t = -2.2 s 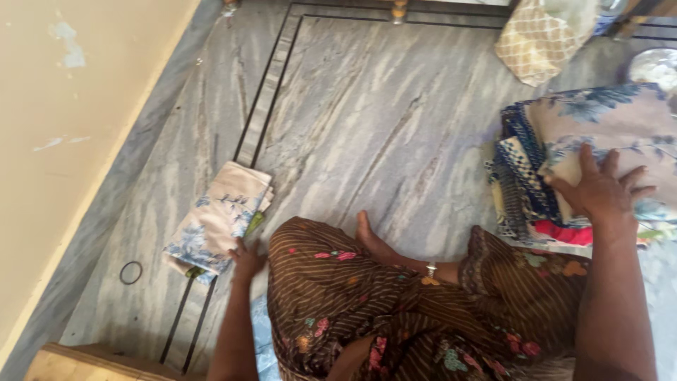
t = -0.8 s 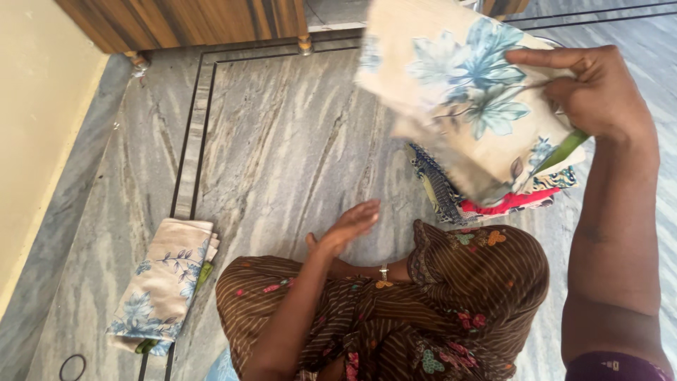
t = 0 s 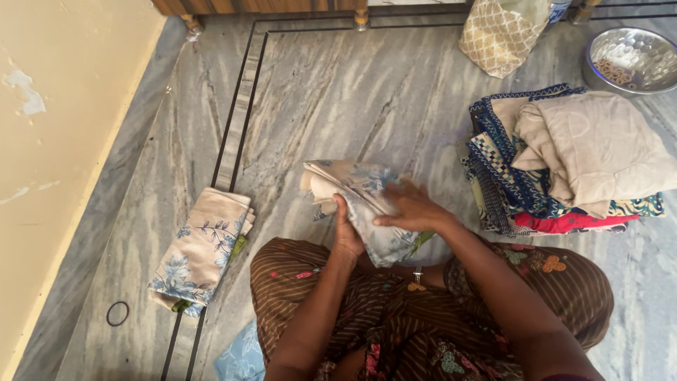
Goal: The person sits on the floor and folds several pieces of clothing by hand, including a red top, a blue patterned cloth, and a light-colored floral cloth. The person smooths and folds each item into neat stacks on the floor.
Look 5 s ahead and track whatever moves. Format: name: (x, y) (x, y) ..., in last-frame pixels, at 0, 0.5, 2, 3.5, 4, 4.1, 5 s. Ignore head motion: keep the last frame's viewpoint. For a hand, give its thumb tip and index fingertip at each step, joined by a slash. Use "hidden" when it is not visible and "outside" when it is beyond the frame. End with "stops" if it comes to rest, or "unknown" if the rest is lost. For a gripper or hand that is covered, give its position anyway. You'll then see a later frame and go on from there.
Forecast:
cream cloth with blue flowers: (368, 203) (377, 221) (121, 190) (183, 270) stops
plain beige cloth: (598, 146) (598, 146) (525, 143) (567, 137) (569, 123) (543, 132) (362, 180)
left hand: (334, 199)/(365, 194) (360, 230)/(349, 218) (157, 234)/(124, 214) (349, 214)/(347, 192) (458, 192)/(431, 139) (446, 160)/(421, 119) (304, 200)/(340, 181)
right hand: (377, 224)/(382, 192) (404, 220)/(395, 207) (507, 163)/(503, 155) (628, 116)/(630, 94) (658, 82)/(649, 42) (644, 79)/(631, 35) (376, 173)/(351, 146)

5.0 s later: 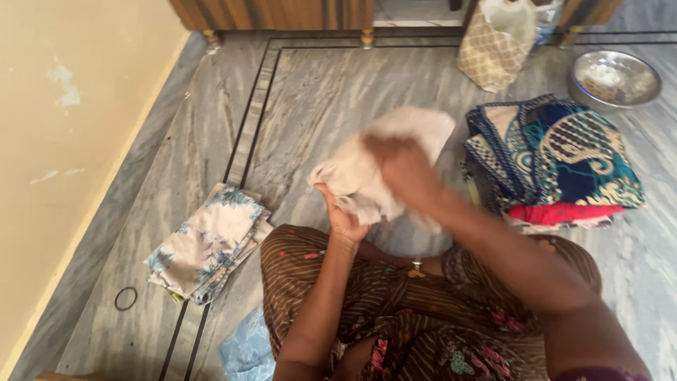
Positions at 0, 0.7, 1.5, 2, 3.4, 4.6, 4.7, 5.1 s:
plain beige cloth: (376, 164) (189, 201) (211, 241) stops
blue patterned cloth: (555, 153) (555, 153) (555, 153) (555, 153) (559, 149) (556, 150) (556, 149) (475, 130)
left hand: (322, 186)/(354, 170) (203, 223)/(201, 214) (277, 228)/(286, 226) (346, 192)/(347, 185) (344, 221)/(340, 214) (346, 222)/(342, 213) (346, 221)/(341, 214) (352, 197)/(348, 180)
right hand: (388, 157)/(367, 133) (391, 203)/(378, 192) (581, 147)/(577, 136) (601, 171)/(641, 160) (599, 160)/(617, 156) (576, 165)/(588, 160) (572, 159)/(606, 156) (437, 145)/(454, 110)

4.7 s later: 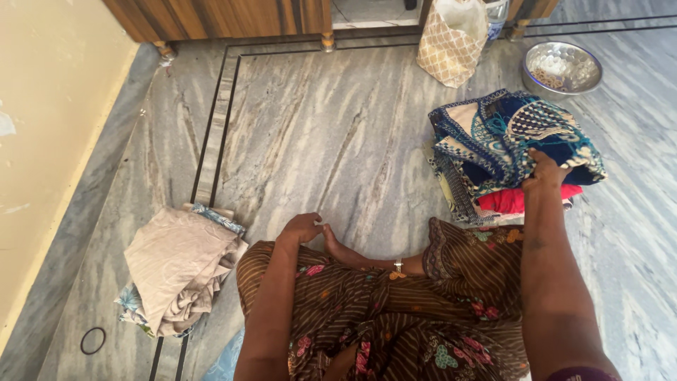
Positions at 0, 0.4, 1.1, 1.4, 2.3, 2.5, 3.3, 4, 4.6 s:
blue patterned cloth: (516, 140) (440, 126) (319, 182) (321, 181) (153, 265) (160, 241) stops
red dotted top: (505, 200) (505, 200) (505, 200) (505, 200) (505, 200) (505, 200) (505, 200) (468, 135) (344, 154)
left hand: (323, 227)/(317, 219) (326, 203)/(321, 186) (316, 208)/(317, 201) (310, 195)/(319, 194) (139, 296)/(109, 298) (162, 274)/(123, 272) (306, 193)/(301, 180) (313, 216)/(307, 207) (281, 180)/(311, 171)
right hand: (531, 148)/(560, 143) (406, 144)/(419, 109) (341, 199)/(336, 170) (330, 208)/(316, 195) (392, 157)/(385, 151) (456, 140)/(454, 131) (489, 220)/(475, 174) (478, 128)/(478, 94) (379, 109)/(358, 78)

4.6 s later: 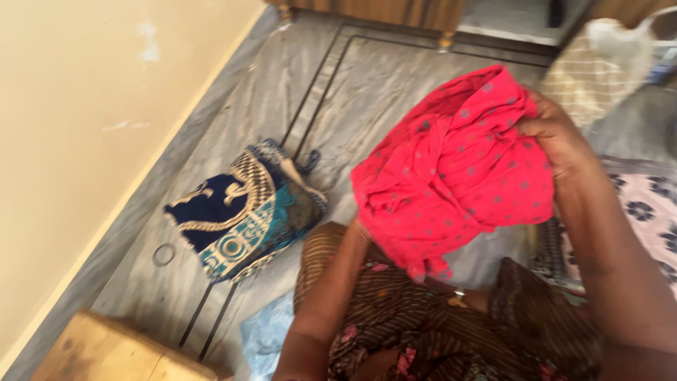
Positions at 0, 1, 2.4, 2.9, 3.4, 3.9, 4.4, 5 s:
red dotted top: (453, 169) (236, 204) stops
pink cloth with black flowers: (640, 217) (640, 217) (589, 183) (507, 222) (465, 111) (523, 109) (485, 208) (455, 188)
left hand: (372, 173)/(401, 171) (205, 240)/(182, 244) (420, 210)/(422, 211) (430, 226)/(425, 220) (466, 51)/(464, 34) (465, 162)/(490, 141) (456, 247)/(479, 241) (411, 197)/(378, 172)
right hand: (512, 134)/(498, 93) (496, 173)/(500, 158) (446, 213)/(444, 193) (507, 208)/(501, 197) (526, 205)/(523, 193) (558, 205)/(553, 191) (565, 202)/(559, 188) (504, 215)/(514, 204)

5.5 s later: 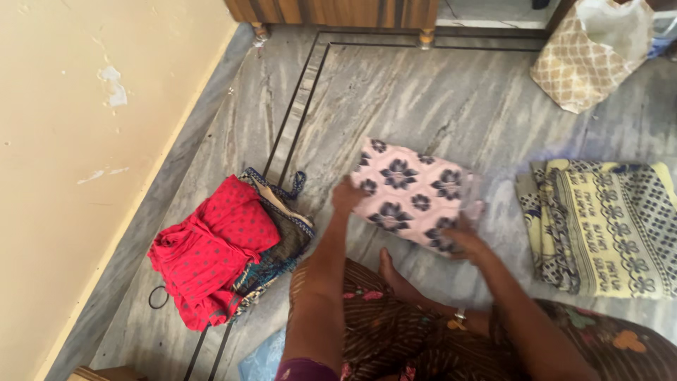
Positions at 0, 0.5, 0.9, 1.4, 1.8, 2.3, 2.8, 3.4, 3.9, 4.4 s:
pink cloth with black flowers: (415, 196) (311, 171) (301, 169) (301, 169) (301, 169) (301, 169) (301, 169) (301, 169) hidden hidden
yellow patterned cloth: (601, 228) (601, 228) (588, 232) (595, 229) (599, 224) (588, 209) (591, 209) (449, 233) (294, 185) (305, 172)
left hand: (369, 190)/(350, 181) (308, 198)/(299, 186) (377, 208)/(374, 194) (374, 224)/(369, 214) (375, 230)/(370, 219) (375, 237)/(371, 227) (397, 241)/(388, 198) (395, 235)/(395, 216) (262, 181)/(258, 175) (318, 228)/(312, 209)
right hand: (439, 230)/(458, 210) (399, 228)/(397, 220) (564, 229)/(577, 226) (633, 272)/(637, 273) (608, 272)/(621, 256) (605, 236)/(608, 242) (617, 212)/(655, 187) (441, 221)/(414, 191) (283, 176)/(266, 157) (397, 249)/(391, 241)

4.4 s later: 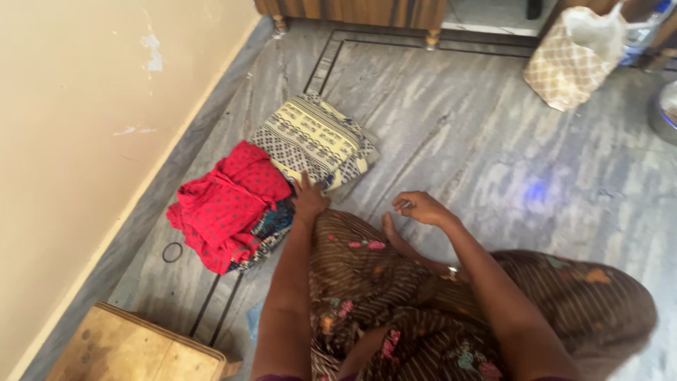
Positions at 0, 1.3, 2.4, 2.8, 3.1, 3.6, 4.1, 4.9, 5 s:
yellow patterned cloth: (314, 143) (314, 143) (314, 143) (318, 147) (319, 145) (345, 116) (534, 108) (435, 184) (454, 184)
left hand: (329, 198)/(323, 183) (357, 207)/(357, 203) (336, 184)/(325, 161) (328, 175)/(327, 158) (317, 155)/(316, 153) (326, 54)/(321, 41) (336, 9)/outside (333, 99)/(332, 101) (360, 101)/(359, 100)
right hand: (400, 211)/(395, 205) (428, 278)/(433, 277) (440, 209)/(435, 203) (440, 220)/(436, 211) (440, 218)/(435, 210) (438, 217)/(435, 211) (426, 199)/(412, 189) (536, 182)/(519, 170) (551, 178)/(533, 165)

